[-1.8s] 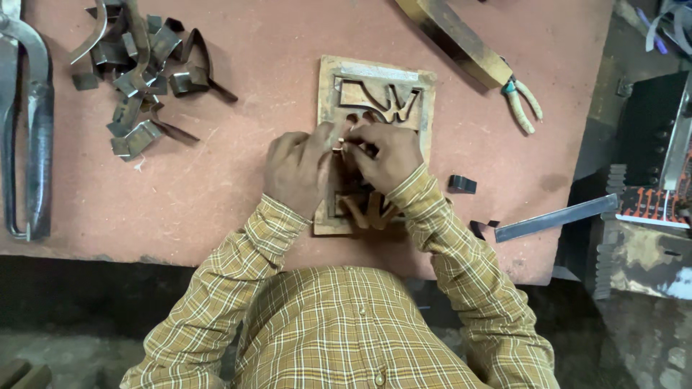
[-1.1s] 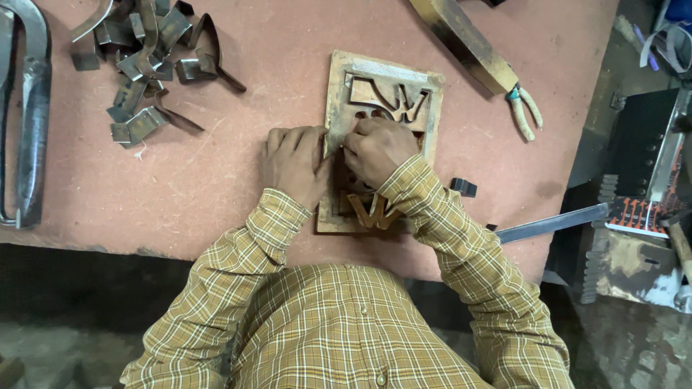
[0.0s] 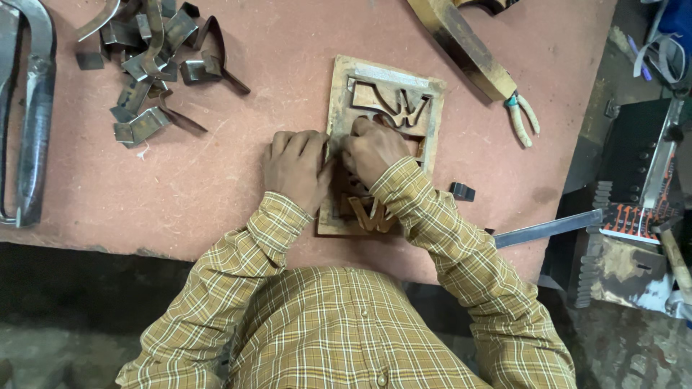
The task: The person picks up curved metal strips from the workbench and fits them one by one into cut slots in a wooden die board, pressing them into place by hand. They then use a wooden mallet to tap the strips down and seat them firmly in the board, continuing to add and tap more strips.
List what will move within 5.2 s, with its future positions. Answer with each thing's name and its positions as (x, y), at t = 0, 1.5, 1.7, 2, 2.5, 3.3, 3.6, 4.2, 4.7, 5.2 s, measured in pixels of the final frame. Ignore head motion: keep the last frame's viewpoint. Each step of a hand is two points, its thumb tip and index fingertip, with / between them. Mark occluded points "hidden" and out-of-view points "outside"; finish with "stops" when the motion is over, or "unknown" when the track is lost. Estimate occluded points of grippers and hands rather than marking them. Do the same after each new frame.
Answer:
W-shaped wooden insert: (374, 216) (374, 216) (374, 216) (369, 214) (389, 180) (376, 181) (373, 182) (373, 178) (375, 184) (376, 185)
left hand: (329, 164)/(321, 136) (329, 152)/(330, 149) (331, 159)/(338, 140) (357, 168)/(371, 155) (369, 160)/(377, 166) (374, 155)/(382, 162) (368, 149)/(379, 162) (372, 153)/(377, 162) (349, 184)/(362, 161) (355, 173)/(373, 152)
right hand: (347, 151)/(342, 141) (442, 223)/(445, 212) (445, 223)/(450, 210) (378, 242)/(390, 204) (379, 204)/(394, 190) (369, 204)/(380, 191) (373, 201)/(378, 187) (370, 198)/(377, 189) (373, 198)/(385, 181) (376, 189)/(389, 170)

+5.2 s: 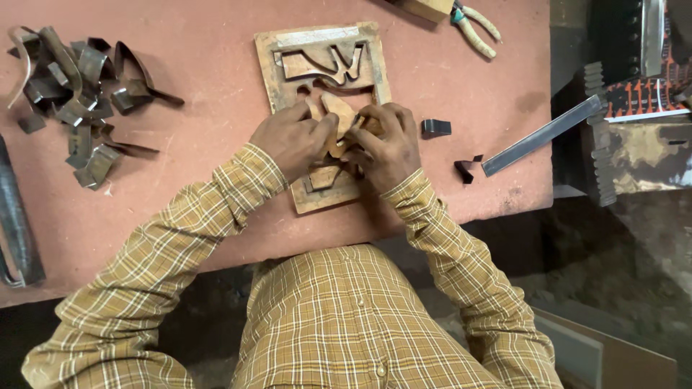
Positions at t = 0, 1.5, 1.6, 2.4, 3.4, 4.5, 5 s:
small bent metal strip: (467, 169) (475, 167) (468, 167) (326, 130) hidden hidden (322, 141)
left hand: (320, 143)/(329, 115) (316, 171)/(316, 118) (314, 170)/(299, 109) (328, 164)/(292, 127) (319, 170)/(290, 128) (328, 166)/(278, 121) (312, 155)/(303, 127)
right hand: (345, 150)/(348, 126) (457, 159)/(476, 153) (457, 177)/(476, 175) (355, 123)/(322, 123) (330, 124)/(312, 120) (345, 134)/(323, 128) (352, 133)/(324, 128)

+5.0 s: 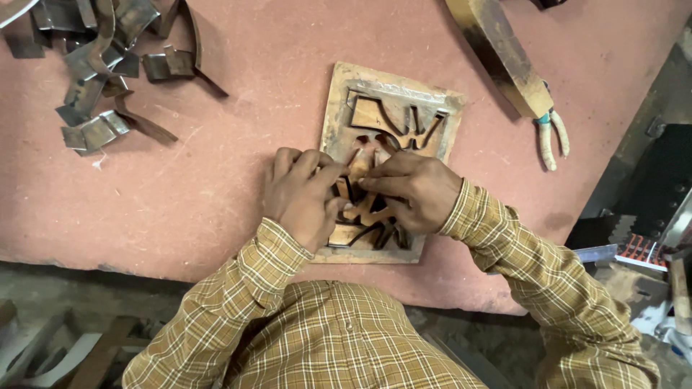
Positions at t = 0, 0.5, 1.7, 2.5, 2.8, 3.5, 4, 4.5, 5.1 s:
wooden mallet block: (497, 54) (497, 54) (411, 211) (447, 240) (418, 229) (414, 235) (401, 222) (424, 238) (397, 232)
small bent metal strip: (355, 190) hidden hidden (369, 200) stops
left hand: (339, 202)/(343, 170) (345, 215)/(352, 176) (349, 195)/(355, 176) (353, 209)/(360, 184) (355, 216)/(352, 194) (354, 211)/(357, 193) (341, 203)/(340, 157) (342, 203)/(328, 144) (345, 202)/(342, 173)
right hand: (389, 198)/(364, 181) (372, 209)/(360, 179) (418, 280)/(441, 232) (426, 296)/(477, 267) (415, 284)/(446, 248) (409, 288)/(441, 253) (404, 278)/(427, 240) (412, 278)/(448, 248) (399, 279)/(422, 249)

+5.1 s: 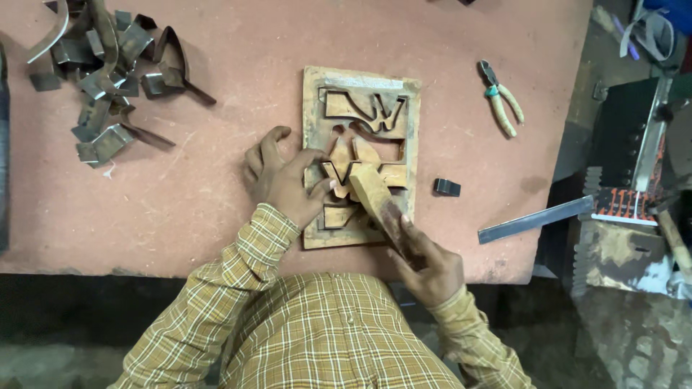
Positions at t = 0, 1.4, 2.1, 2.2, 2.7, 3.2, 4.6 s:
wooden mallet block: (385, 214) (498, 186) (504, 181) (503, 177) (519, 175) stops
left hand: (330, 187)/(322, 159) (331, 194)/(323, 155) (306, 165)/(323, 133) (306, 168)/(322, 133) (294, 175)/(292, 151) (321, 204)/(308, 157) (332, 176)/(332, 157)
right hand: (394, 255)/(409, 220) (488, 201)/(503, 203) (491, 197)/(505, 208) (489, 192)/(507, 203) (356, 196)/(358, 160) (336, 185)/(335, 163) (445, 159)/(445, 150)

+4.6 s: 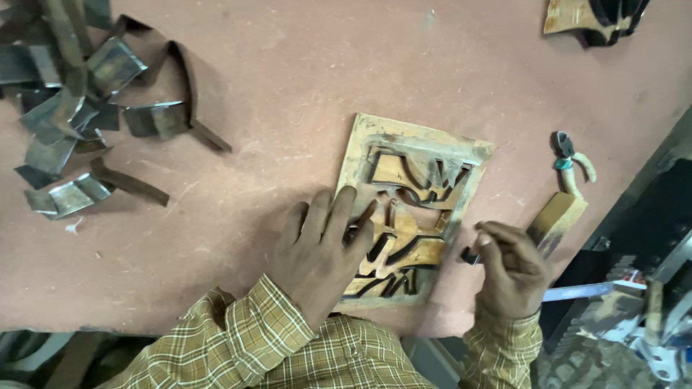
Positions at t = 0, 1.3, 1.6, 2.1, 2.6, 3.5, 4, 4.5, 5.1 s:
W-shaped wooden insert: (589, 17) (589, 17) (589, 17) (589, 17) (589, 17) (625, 16) (622, 48) (622, 48) (615, 12)
curved dark metal strip: hidden (605, 37) (612, 107) (399, 184) (408, 193) (414, 197) hidden hidden (417, 194)
curved dark metal strip: hidden hidden hidden hidden hidden outside (419, 204) (414, 203) (417, 217)
tiny wood chip: (477, 227) (494, 211) stops
left hand: (353, 247)/(358, 221) (328, 255)/(345, 205) (284, 258)/(280, 215) (387, 199)/(393, 166) (393, 184)/(390, 179) (387, 197)/(375, 180) (381, 228)/(371, 207) (399, 206)/(386, 188) (389, 211)/(383, 202)
right hand: (484, 236)/(487, 223) (605, 26)/(635, 7) (645, 107)/(663, 92) (425, 201)/(420, 178) (428, 208)/(427, 193) outside (426, 210)/(443, 195) (413, 215)/(416, 202) (612, 8)/outside

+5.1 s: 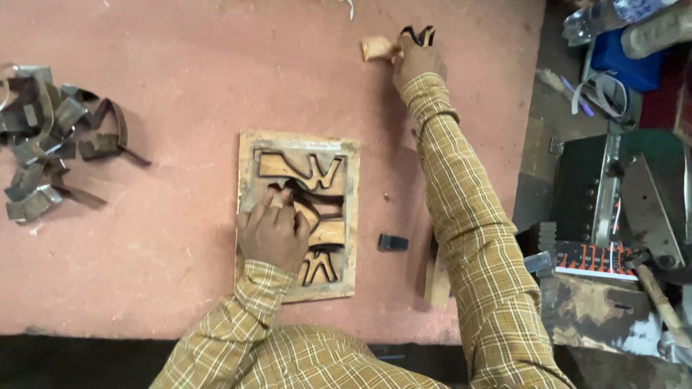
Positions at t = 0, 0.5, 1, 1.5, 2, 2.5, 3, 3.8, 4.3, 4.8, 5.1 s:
W-shaped wooden insert: (391, 48) (396, 146) (300, 193) (294, 193) (294, 193) (304, 196) (300, 196) (297, 194) (305, 197) stops
V-shaped dark metal strip: hidden (400, 37) (400, 37) (400, 37) (400, 37) (400, 37) (393, 33) (325, 199) (282, 210) (282, 204) (285, 204)
left hand: (298, 214)/(292, 208) (300, 214)/(296, 220) (307, 217)/(301, 221) (307, 223)/(301, 224) (279, 208)/(284, 189) (275, 211)/(281, 189) (254, 219)/(256, 190) (257, 218)/(268, 208) (255, 210)/(266, 202) (256, 208)/(263, 202) (259, 204)/(263, 201)
right hand: (392, 47)/(388, 29) (401, 154)/(396, 140) (317, 189)/(310, 178) (314, 192)/(305, 178) (317, 197)/(305, 187) (355, 121)/(350, 102) (389, 11)/(390, 14) (331, 217)/(333, 194) (295, 223)/(293, 209) (296, 226)/(290, 211) (300, 229)/(291, 211)

